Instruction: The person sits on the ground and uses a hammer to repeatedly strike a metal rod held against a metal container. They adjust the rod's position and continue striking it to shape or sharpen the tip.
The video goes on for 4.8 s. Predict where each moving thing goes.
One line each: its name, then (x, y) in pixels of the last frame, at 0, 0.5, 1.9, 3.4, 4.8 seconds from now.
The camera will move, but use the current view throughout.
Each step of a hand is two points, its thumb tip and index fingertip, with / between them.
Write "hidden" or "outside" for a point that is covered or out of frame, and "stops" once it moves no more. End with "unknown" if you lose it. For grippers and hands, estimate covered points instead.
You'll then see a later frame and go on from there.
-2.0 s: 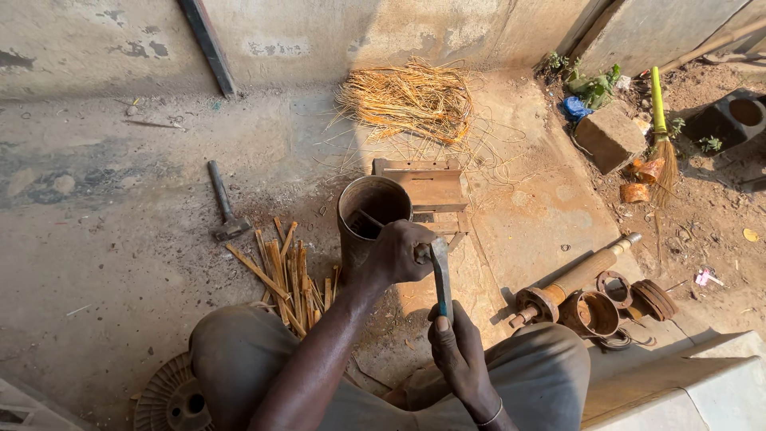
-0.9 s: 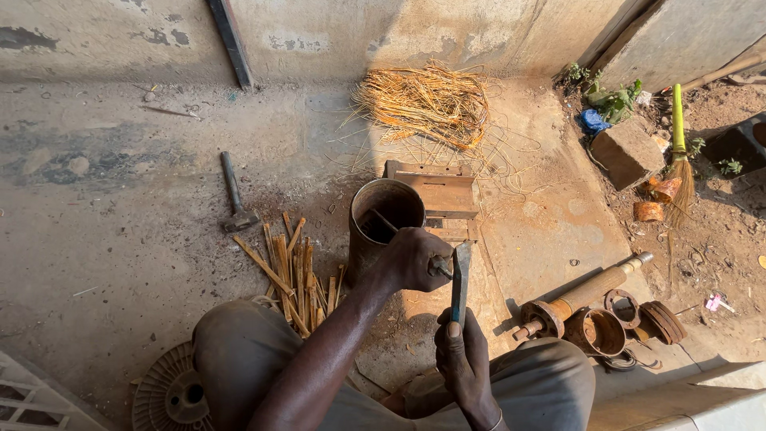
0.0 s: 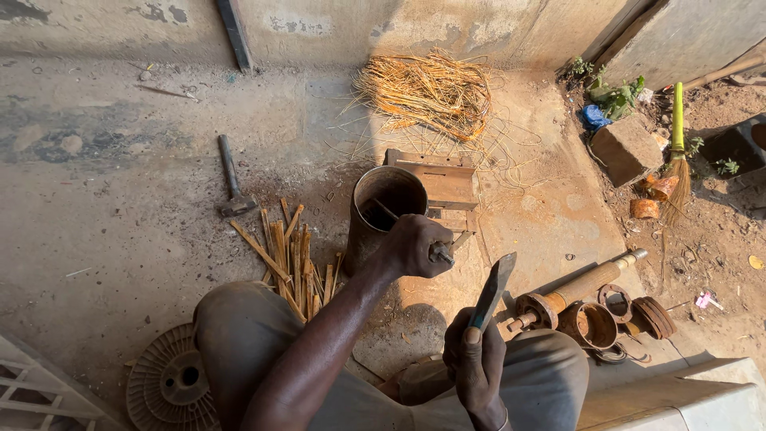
blue steel flat chisel: (487, 304) (494, 299) (476, 280) (497, 291) (449, 289)
left hand: (448, 260)/(438, 253) (449, 257)/(435, 251) (446, 249)/(430, 239) stops
right hand: (477, 332)/(457, 337) (481, 326)/(462, 324) (463, 302)/(453, 314) (498, 322)/(470, 329) (447, 308)/(444, 320)

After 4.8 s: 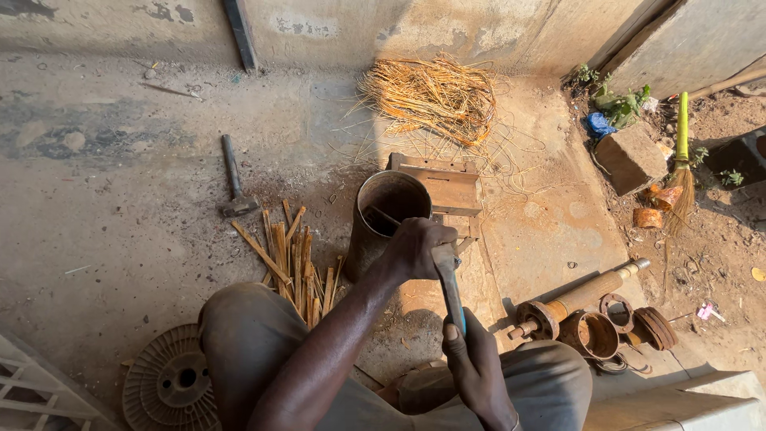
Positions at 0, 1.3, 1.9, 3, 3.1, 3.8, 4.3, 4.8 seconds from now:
blue steel flat chisel: (452, 299) (485, 290) (479, 292) (496, 295) (547, 307) (573, 321) (500, 287) (525, 304)
long metal rod with wooden handle: (414, 233) (414, 233) (412, 233) (413, 235) (414, 235) (414, 234) (423, 239) (495, 331)
left hand: (456, 259)/(437, 251) (456, 253)/(441, 251) (450, 250)/(435, 248) (455, 253)/(442, 251) (456, 252)/(444, 251) (454, 254)/(444, 251) (468, 256)/(454, 256) outside/(576, 375)
right hand: (450, 319)/(447, 331) (486, 317)/(462, 319) (473, 320)/(458, 334) (497, 340)/(514, 299) (534, 356)/(565, 311) (547, 352)/(560, 304) (479, 314)/(477, 290) (488, 306)/(486, 298)

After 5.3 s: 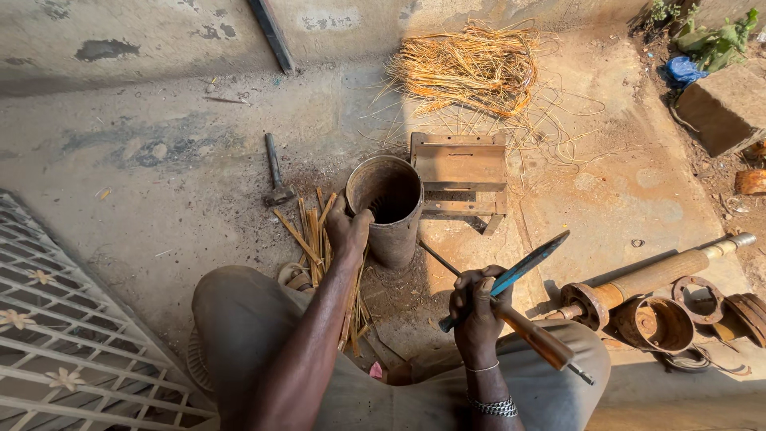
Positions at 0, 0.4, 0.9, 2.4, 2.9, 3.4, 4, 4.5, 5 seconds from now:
blue steel flat chisel: (509, 278) (506, 274) (494, 272) (472, 256) (505, 267) (489, 261) (440, 269) (490, 345) (456, 263)
long metal rod with wooden handle: (493, 304) (496, 299) (483, 295) (458, 305) (427, 234) (403, 215) (410, 213) stops
left hand: (365, 218)/(334, 197) (367, 188)/(356, 157) (370, 183)/(367, 151) (515, 363)/(516, 325) (471, 287)/(468, 270) (447, 254)/(453, 245) (455, 243)/(437, 237) stops
right hand: (488, 278)/(485, 271) (487, 276)/(485, 267) (476, 273)/(474, 267) (432, 284)/(453, 267) (489, 289)/(485, 285) (470, 288)/(493, 257) (434, 305)/(425, 287) (443, 336)/(442, 306) (441, 295)/(432, 290)

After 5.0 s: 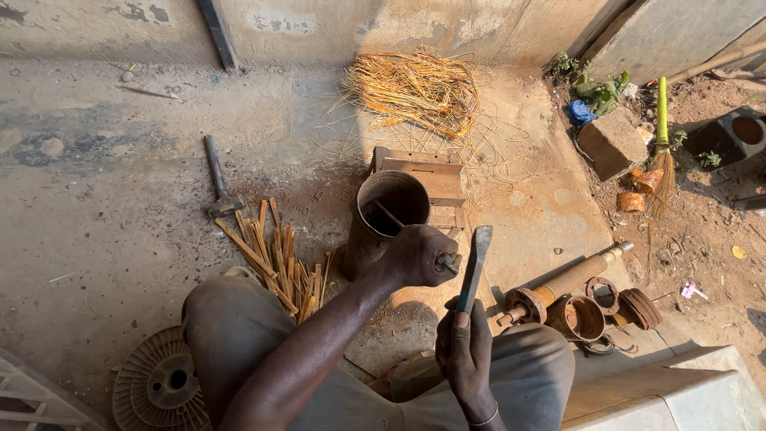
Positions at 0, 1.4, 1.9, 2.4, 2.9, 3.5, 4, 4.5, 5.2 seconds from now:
blue steel flat chisel: (470, 281) (546, 346) (499, 287) (473, 282) (484, 284) (497, 291) (572, 320) (498, 284) (473, 270)
left hand: (454, 263)/(438, 257) (454, 258)/(443, 250) (456, 258)/(446, 250) (456, 248)/(444, 244) (458, 258)/(444, 253) (459, 260)/(446, 256) (461, 258)/(449, 253) (464, 259)/(448, 258) (460, 253)/(450, 247)
right hand: (463, 312)/(445, 307) (509, 347)/(494, 317) (491, 320)/(465, 315) (463, 305)/(450, 315) (491, 325)/(478, 295) (496, 323)/(467, 317) (543, 339)/(515, 309) (493, 317)/(465, 319) (494, 307)/(473, 305)

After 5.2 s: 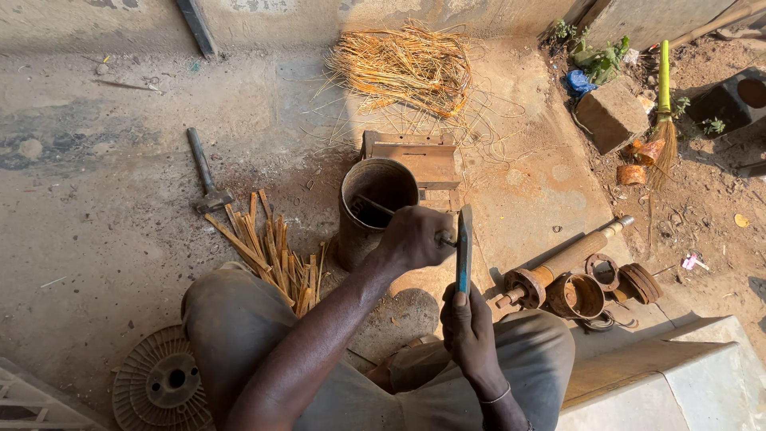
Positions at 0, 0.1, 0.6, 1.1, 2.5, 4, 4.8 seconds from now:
blue steel flat chisel: (463, 261) (480, 269) (475, 275) (457, 261) (469, 279) (427, 278) (536, 345)
right hand: (486, 300)/(465, 297) (473, 298)/(452, 306) (475, 310)/(450, 318) (457, 295)/(443, 308) (463, 308)/(446, 321) (431, 306)/(421, 318) (510, 358)/(492, 324)

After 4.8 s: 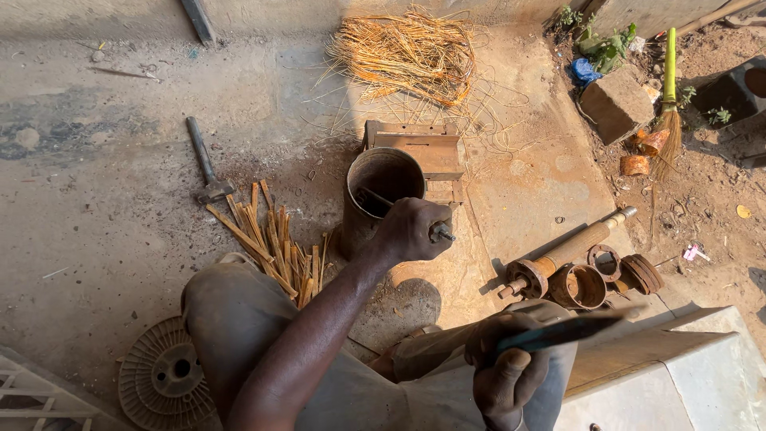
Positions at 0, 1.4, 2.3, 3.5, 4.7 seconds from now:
blue steel flat chisel: (545, 336) (488, 281) (481, 278) (474, 268) (486, 279)
right hand: (518, 349)/(499, 316) (490, 316)/(456, 318) (482, 307)/(456, 325) (473, 296)/(449, 310) (484, 310)/(460, 326)

